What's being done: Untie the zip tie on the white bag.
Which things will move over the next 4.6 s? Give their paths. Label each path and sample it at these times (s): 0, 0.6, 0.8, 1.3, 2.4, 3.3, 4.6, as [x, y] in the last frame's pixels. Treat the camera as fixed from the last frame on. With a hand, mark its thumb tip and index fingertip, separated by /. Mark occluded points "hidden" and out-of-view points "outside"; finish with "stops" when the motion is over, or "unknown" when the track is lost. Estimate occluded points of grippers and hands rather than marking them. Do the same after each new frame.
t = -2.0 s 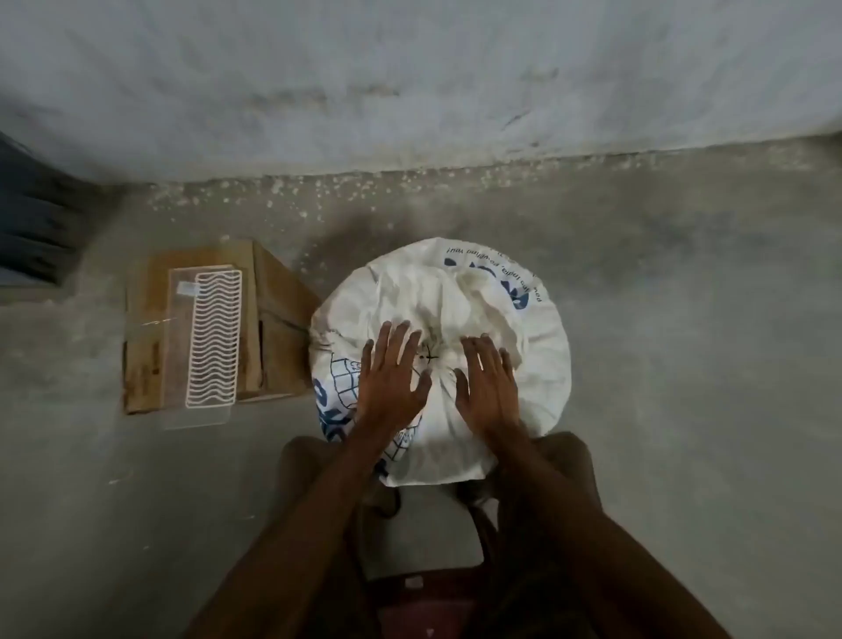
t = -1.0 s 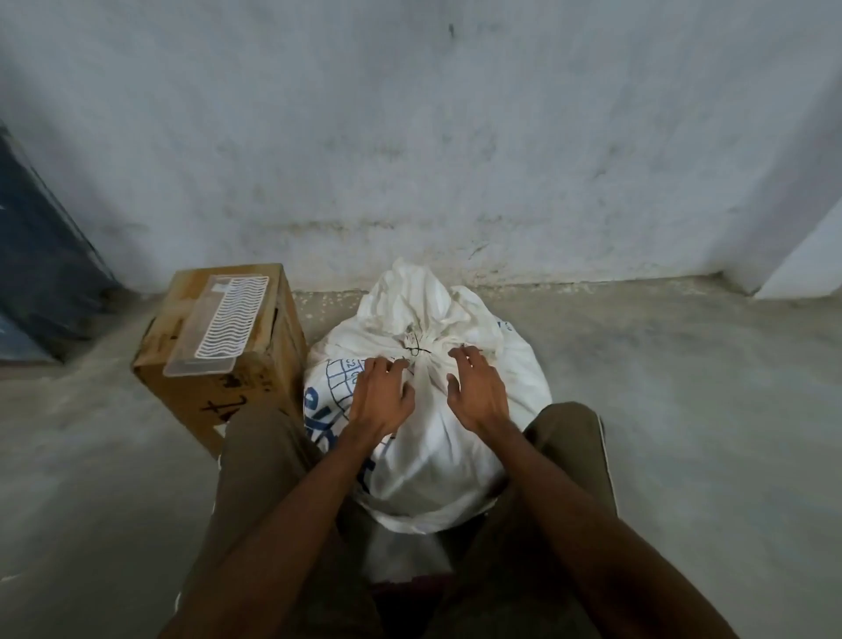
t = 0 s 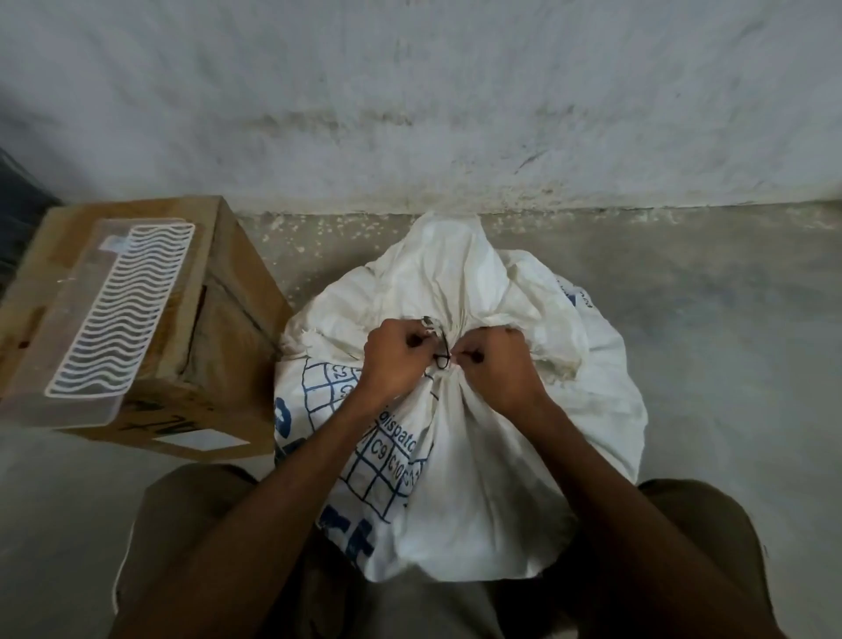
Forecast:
left hand: [438, 339]/[439, 343] [445, 343]/[439, 349] [449, 338]/[442, 343] [425, 347]/[421, 352] [421, 351]/[413, 368] [423, 341]/[425, 351] [390, 358]/[423, 356]

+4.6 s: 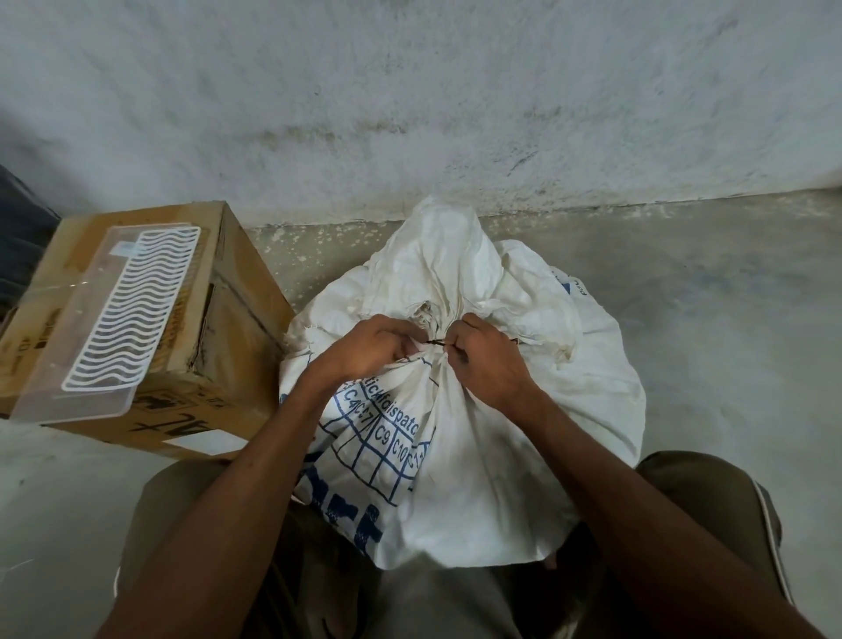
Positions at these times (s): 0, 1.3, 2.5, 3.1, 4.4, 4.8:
black zip tie: [437, 343] [434, 355] [439, 340] [437, 341] [482, 374] [497, 583]
white woven sack with blue print: [460, 391] [460, 391] [460, 391] [460, 391] [461, 398] [466, 372]
left hand: [392, 347]/[424, 344] [423, 358]/[429, 356] [424, 349]/[427, 346] [413, 339]/[418, 337] [408, 383]/[397, 357] [456, 502]/[464, 446]
right hand: [454, 346]/[452, 348] [455, 353]/[455, 356] [455, 347]/[457, 347] [455, 348]/[456, 350] [497, 381]/[495, 388] [504, 536]/[514, 567]

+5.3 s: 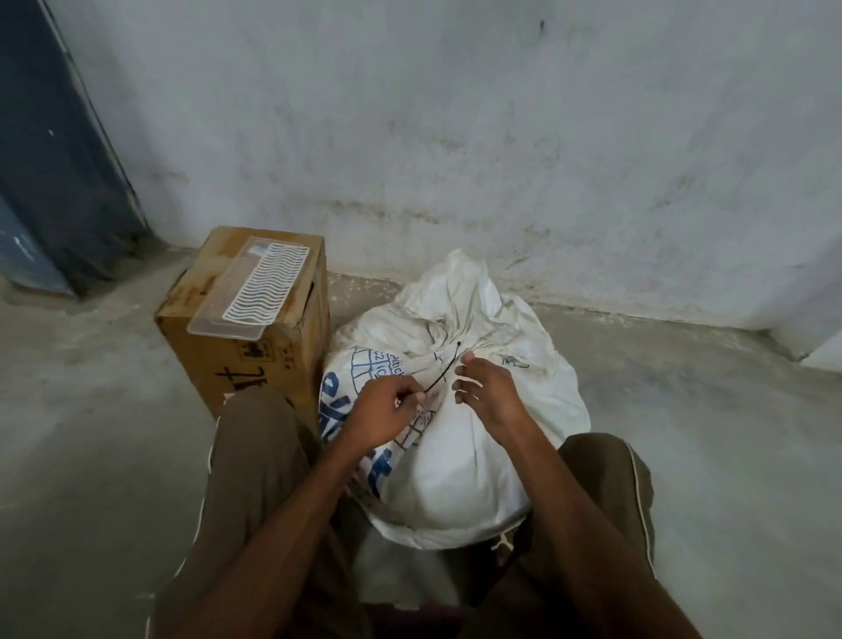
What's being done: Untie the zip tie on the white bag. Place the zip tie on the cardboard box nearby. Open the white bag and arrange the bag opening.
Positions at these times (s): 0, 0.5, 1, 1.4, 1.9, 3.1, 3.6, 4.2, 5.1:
black zip tie: [441, 375] [303, 276] [278, 269] [278, 275] [265, 289] stops
left hand: [422, 393]/[426, 397] [291, 278]/[299, 273] [266, 276]/[269, 282] [276, 279]/[276, 277] [410, 353]/[413, 348] [402, 366]/[409, 366] [411, 357]/[411, 353] [475, 394]/[464, 384] [510, 334]/[523, 312]
right hand: [462, 362]/[458, 366] [305, 259]/[306, 252] [276, 252]/[281, 252] [299, 261]/[301, 256] [439, 339]/[438, 334] [495, 382]/[501, 377] [511, 405]/[518, 396] [538, 321]/[519, 340] [597, 280]/[539, 307]

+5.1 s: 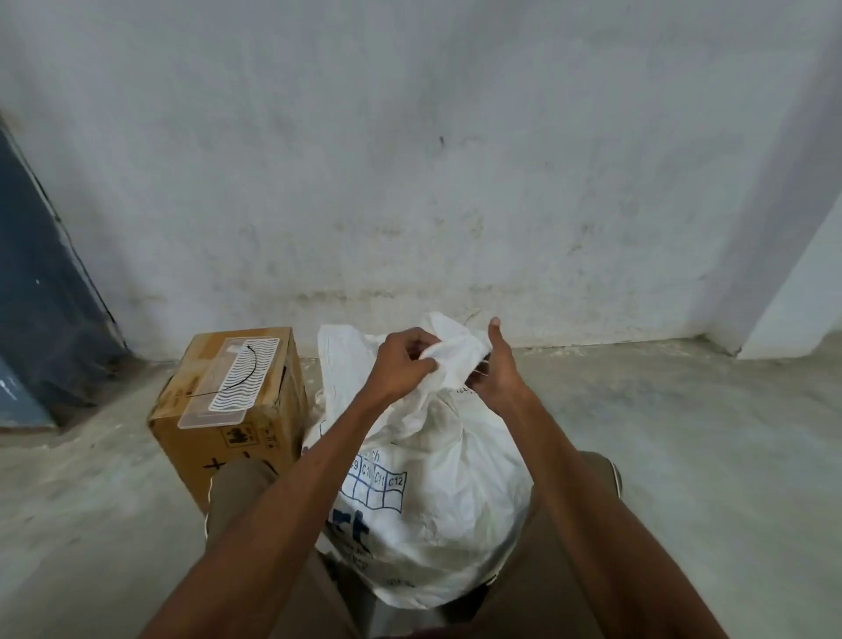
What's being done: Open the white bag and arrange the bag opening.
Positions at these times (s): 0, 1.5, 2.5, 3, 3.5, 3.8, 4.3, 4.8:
white woven sack with blue print: [421, 464] [435, 400] [443, 391] [435, 392] [432, 389] [436, 384] [428, 382] [426, 381]
left hand: [434, 371]/[440, 352] [452, 289]/[440, 276] [401, 310]/[393, 306] [393, 289]/[382, 275] [365, 267]/[358, 275] [396, 286]/[393, 276] [427, 288]/[423, 277] [433, 280]/[422, 296]
right hand: [489, 319]/[458, 347] [480, 281]/[480, 265] [480, 261]/[483, 265] [504, 264]/[514, 268] [456, 265]/[450, 265] [457, 259]/[455, 267] [471, 277]/[472, 280] [451, 269]/[470, 282]

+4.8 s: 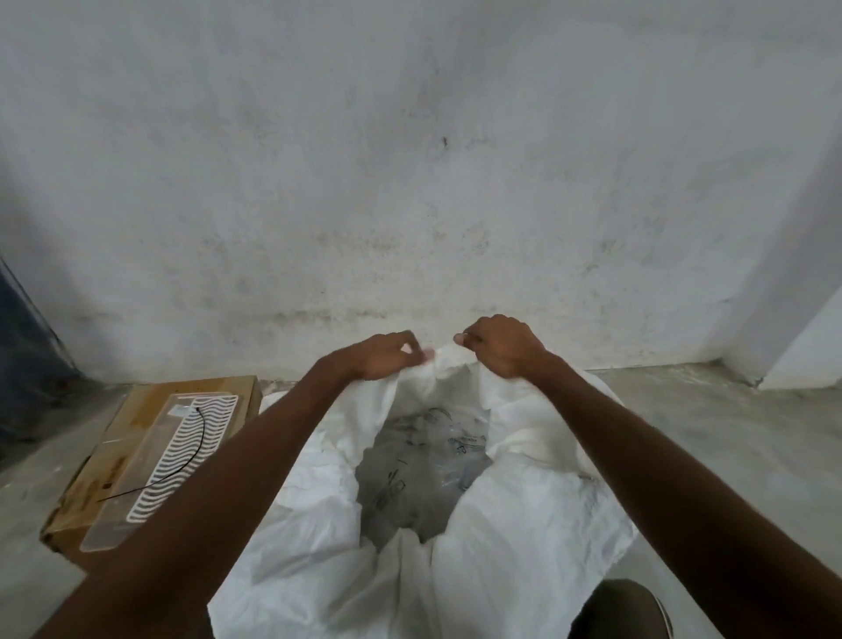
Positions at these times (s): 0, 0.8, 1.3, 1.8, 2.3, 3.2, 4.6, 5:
white woven sack with blue print: [424, 507] [447, 531] [441, 532] [448, 540] [452, 546] [441, 563] [438, 571] [434, 569]
left hand: [436, 352]/[420, 363] [477, 387]/[469, 382] [470, 367]/[454, 375] [495, 380]/[474, 393] [518, 388]/[508, 403] [536, 399]/[524, 408] [541, 506]/[529, 449] [490, 467]/[516, 465]
right hand: [460, 332]/[485, 351] [492, 353]/[501, 379] [532, 373]/[537, 396] [518, 388]/[552, 403] [552, 375]/[533, 405] [540, 436]/[563, 451] [582, 399]/[561, 391] [549, 445]/[590, 382]

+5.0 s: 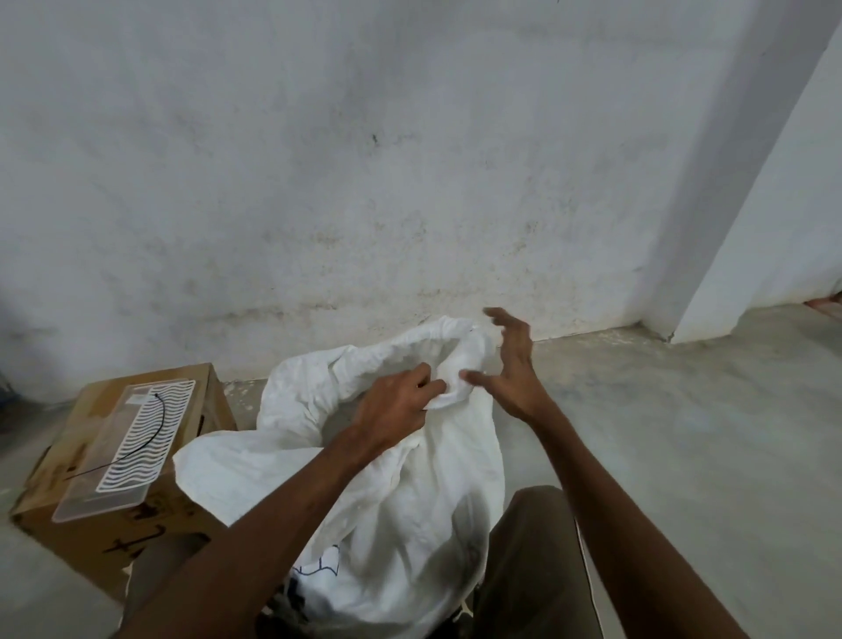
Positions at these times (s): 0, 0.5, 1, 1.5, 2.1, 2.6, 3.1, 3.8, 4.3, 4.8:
white woven sack with blue print: [375, 474] [379, 493] [369, 496] [367, 504] [369, 500] [366, 504] [373, 499] [365, 498] [366, 489] [363, 480]
left hand: [416, 392]/[435, 387] [436, 414]/[416, 376] [408, 420]/[409, 416] [372, 464]/[370, 439] [353, 486]/[374, 449] [336, 486]/[353, 471] [337, 493]/[338, 456] [313, 529]/[315, 492] [311, 531]/[328, 498] [273, 508]/[279, 498]
right hand: [458, 367]/[486, 315] [469, 392]/[461, 386] [445, 439]/[426, 401] [467, 428]/[457, 409] [416, 424]/[405, 441] [386, 482]/[388, 460] [406, 473]/[390, 464] [390, 514]/[375, 513] [343, 524]/[353, 501] [299, 539]/[319, 485]

